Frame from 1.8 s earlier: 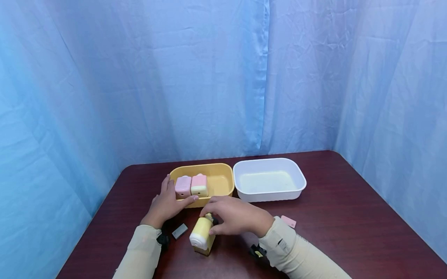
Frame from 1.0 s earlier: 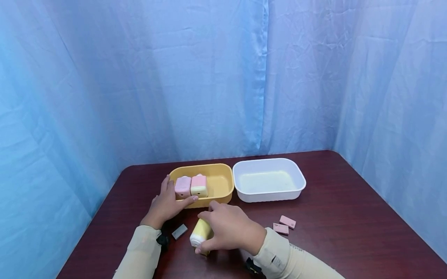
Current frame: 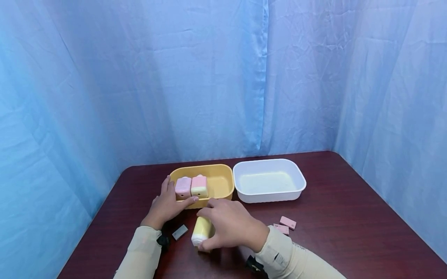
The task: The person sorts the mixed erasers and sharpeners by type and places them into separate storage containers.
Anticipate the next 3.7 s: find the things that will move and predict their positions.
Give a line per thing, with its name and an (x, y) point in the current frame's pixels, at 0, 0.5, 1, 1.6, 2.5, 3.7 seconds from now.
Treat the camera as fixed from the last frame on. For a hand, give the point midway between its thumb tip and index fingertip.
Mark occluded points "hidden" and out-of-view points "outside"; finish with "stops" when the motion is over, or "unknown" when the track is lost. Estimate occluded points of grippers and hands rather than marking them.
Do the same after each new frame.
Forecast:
yellow pencil sharpener: (202, 232) (203, 227) (204, 222) (208, 214) (212, 198) (214, 182)
right hand: (203, 232) (204, 226) (203, 219) (207, 212) (213, 194) (214, 179)

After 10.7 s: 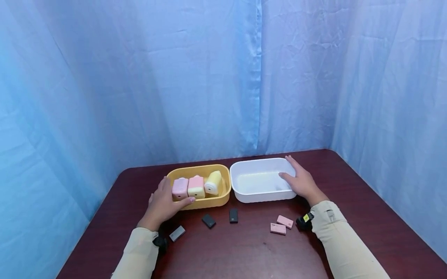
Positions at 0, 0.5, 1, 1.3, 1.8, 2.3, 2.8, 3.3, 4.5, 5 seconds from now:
pink eraser: (278, 229) (278, 229) (278, 229) (278, 229) (278, 229) (278, 229) (278, 229) (278, 229) (274, 209) (268, 193)
left hand: (187, 185) (200, 182) (231, 189) (248, 198) (269, 219) (277, 225) (277, 230) (276, 230) (273, 207) (268, 192)

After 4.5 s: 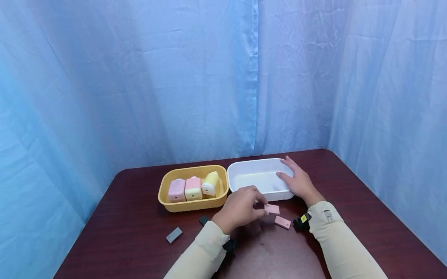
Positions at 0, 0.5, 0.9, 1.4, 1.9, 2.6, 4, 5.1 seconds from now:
pink eraser: (272, 209) (266, 193) (259, 180) (254, 174) (253, 173) (252, 180) (254, 189) (254, 189)
left hand: (270, 207) (265, 193) (258, 181) (255, 176) (256, 174) (255, 177) (258, 180) (274, 194)

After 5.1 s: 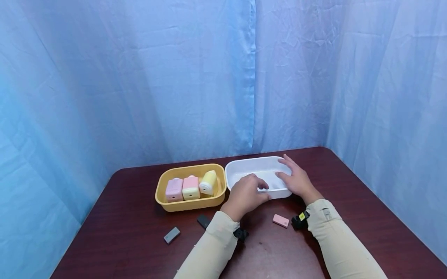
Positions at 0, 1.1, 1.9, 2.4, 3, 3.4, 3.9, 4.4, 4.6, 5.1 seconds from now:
pink eraser: (281, 221) (281, 221) (281, 221) (283, 221) (283, 218) (283, 213) (281, 202) (277, 194) (274, 186) (271, 180)
left hand: (272, 192) (283, 215) (280, 220) (281, 221) (281, 218) (281, 213) (280, 202) (277, 194) (275, 187) (271, 180)

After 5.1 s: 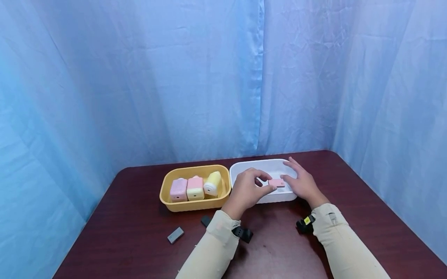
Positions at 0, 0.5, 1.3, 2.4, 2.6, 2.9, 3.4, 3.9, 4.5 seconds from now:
pink eraser: (276, 183) (272, 181) (263, 177) (257, 175) (257, 175) (257, 176) (256, 176) (254, 185) hidden
left hand: (276, 183) (273, 181) (264, 178) (259, 174) (259, 175) stops

